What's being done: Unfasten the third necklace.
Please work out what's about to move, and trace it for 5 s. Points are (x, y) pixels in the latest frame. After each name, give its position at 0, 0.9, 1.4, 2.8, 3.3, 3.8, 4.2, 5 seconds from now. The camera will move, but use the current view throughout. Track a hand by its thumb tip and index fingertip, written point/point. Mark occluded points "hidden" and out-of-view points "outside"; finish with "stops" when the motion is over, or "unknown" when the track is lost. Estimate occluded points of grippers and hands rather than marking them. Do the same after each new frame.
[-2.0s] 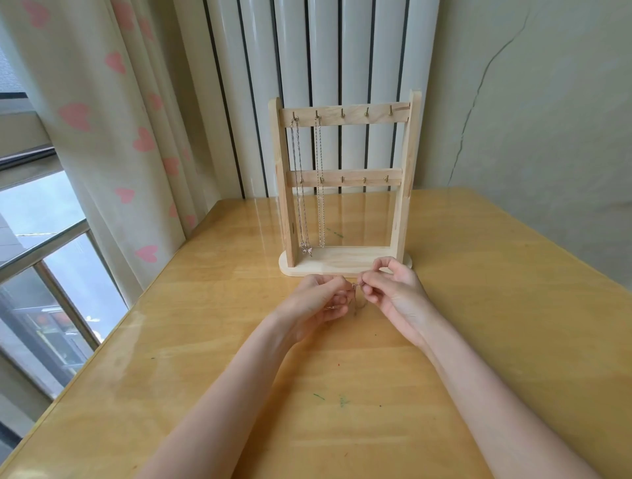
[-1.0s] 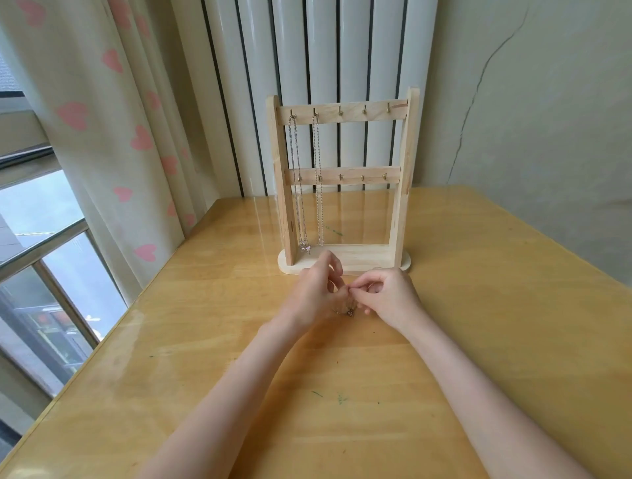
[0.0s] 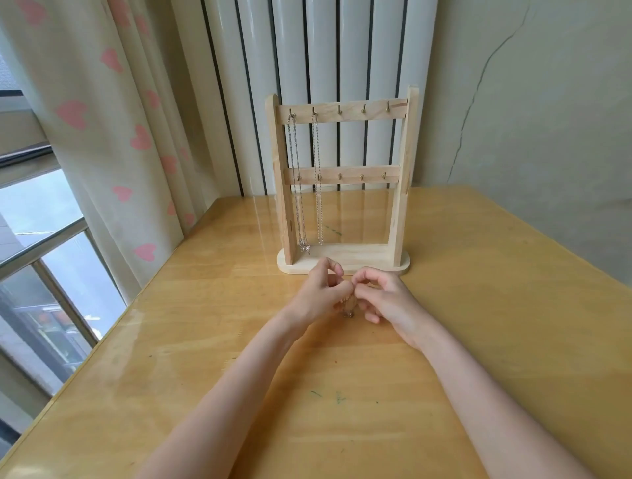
thin silver necklace with pendant: (351, 302) (347, 301) (356, 298) (357, 286) (349, 300) (351, 304) (346, 300) (347, 273)
left hand: (347, 284)/(340, 276) (348, 282)/(341, 290) (355, 295)/(355, 293) (354, 266)/(350, 269) (360, 272)/(357, 278) (351, 276)/(348, 283) (338, 264)/(339, 270) (316, 251)/(318, 254)
right hand: (353, 291)/(352, 291) (349, 288)/(352, 287) (357, 286)/(361, 287) (366, 265)/(372, 274) (358, 270)/(361, 279) (356, 280)/(363, 286) (348, 284)/(349, 283) (365, 272)/(360, 273)

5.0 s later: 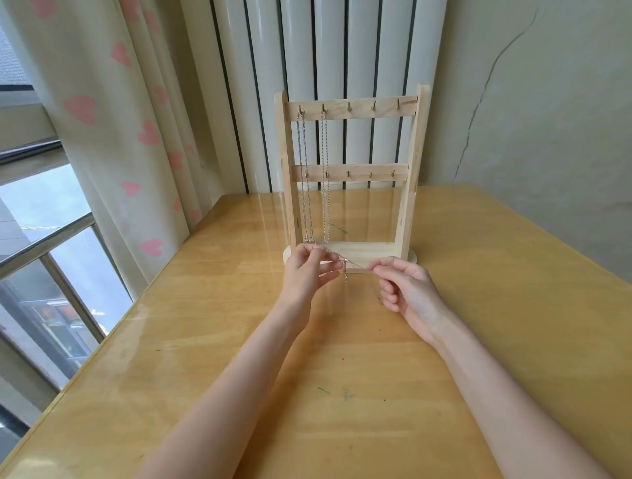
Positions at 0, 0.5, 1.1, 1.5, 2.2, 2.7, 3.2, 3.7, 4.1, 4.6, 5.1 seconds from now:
thin silver necklace with pendant: (354, 271) (353, 280) (350, 295) (367, 281) (368, 290) (373, 288) (355, 281) (359, 285) (356, 287) (358, 299) (361, 291)
left hand: (324, 249)/(326, 251) (338, 249)/(336, 253) (357, 262)/(356, 268) (360, 279)/(358, 286) (362, 280)/(368, 275) (375, 297)/(377, 294) (356, 276)/(351, 269) (356, 274)/(346, 266) (356, 277)/(349, 266) (358, 292)/(356, 280) (353, 286)/(357, 282)
right hand: (372, 270)/(367, 271) (362, 274)/(362, 280) (350, 281)/(348, 280) (378, 266)/(383, 268) (380, 257)/(383, 260) (382, 253)/(385, 255) (359, 275)/(354, 275) (359, 278)/(358, 277) (357, 284)/(353, 277) (354, 287)/(355, 292) (364, 278)/(364, 270)

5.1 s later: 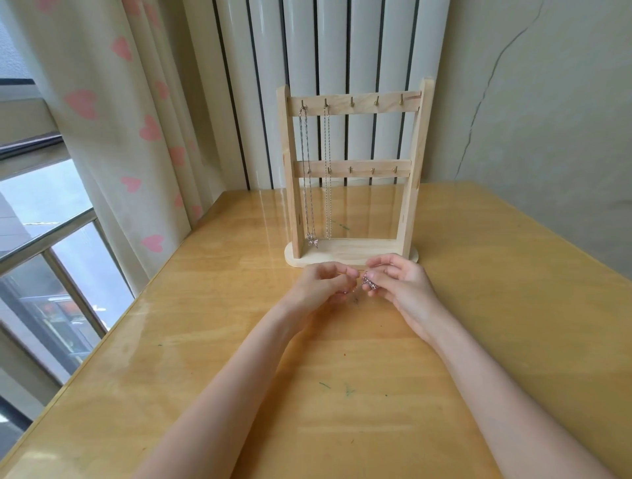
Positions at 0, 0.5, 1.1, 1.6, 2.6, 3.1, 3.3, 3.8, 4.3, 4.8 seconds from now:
left hand: (355, 282)/(359, 278) (354, 281)/(355, 286) (349, 281)/(349, 280) (364, 277)/(361, 268) (354, 272)/(355, 280) (357, 271)/(357, 276) (352, 269)/(353, 270) (321, 243)/(342, 258) (338, 248)/(356, 253) (359, 262)/(360, 274)
right hand: (365, 275)/(366, 266) (360, 280)/(360, 269) (374, 269)/(374, 258) (360, 270)/(359, 259) (362, 272)/(361, 276) (369, 261)/(367, 269) (362, 267)/(359, 274) (397, 256)/(397, 259) (371, 264)/(368, 247) (366, 264)/(355, 255)

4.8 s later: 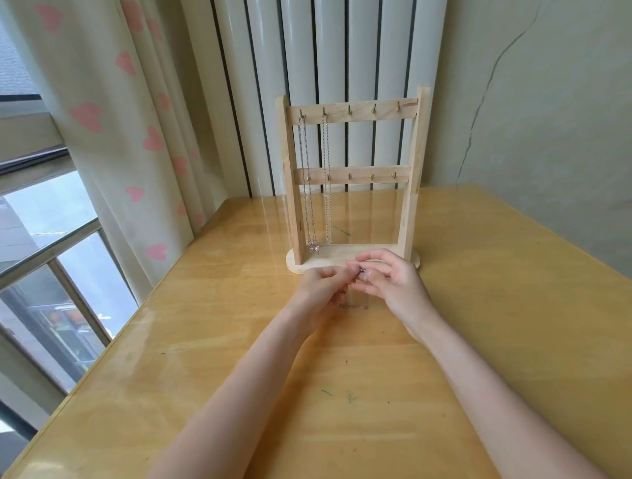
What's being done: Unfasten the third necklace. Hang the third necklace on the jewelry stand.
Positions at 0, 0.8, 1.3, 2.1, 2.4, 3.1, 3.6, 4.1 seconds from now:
thin silver necklace with pendant: (358, 288) (357, 291) (351, 290) (337, 277) (351, 262) (344, 240) (357, 236) (356, 242)
left hand: (360, 267)/(360, 279) (361, 273)/(366, 285) (348, 264)/(362, 273) (347, 245)/(355, 253) (322, 250)/(324, 262) (294, 219)/(299, 218) (299, 261)/(307, 269) (310, 247)/(312, 246)
right hand: (367, 269)/(355, 261) (370, 264)/(364, 268) (361, 257)/(353, 259) (350, 244)/(343, 252) (363, 221)/(356, 229) (375, 203)/(373, 209) (386, 151)/(374, 143) (384, 168)/(370, 141)

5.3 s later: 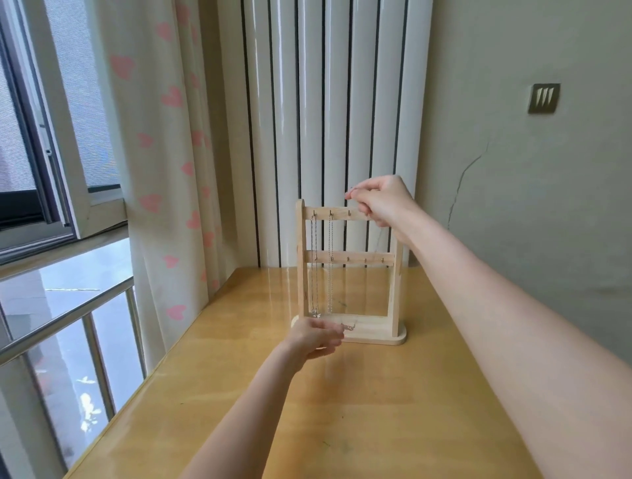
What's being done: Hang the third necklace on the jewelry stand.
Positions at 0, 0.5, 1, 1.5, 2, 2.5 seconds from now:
thin silver necklace with pendant: (360, 275) (356, 279) (355, 267) (349, 255) (349, 278) (353, 274)
left hand: (342, 334)/(343, 334) (343, 220)/(354, 222) (334, 208)/(337, 214) (335, 201)/(337, 212) (343, 229)/(345, 238) (341, 239)/(341, 251)
right hand: (358, 194)/(346, 200) (345, 213)/(343, 221) (354, 199)/(353, 200) (365, 196)/(358, 197) (362, 240)/(362, 230) (363, 249)/(359, 245)

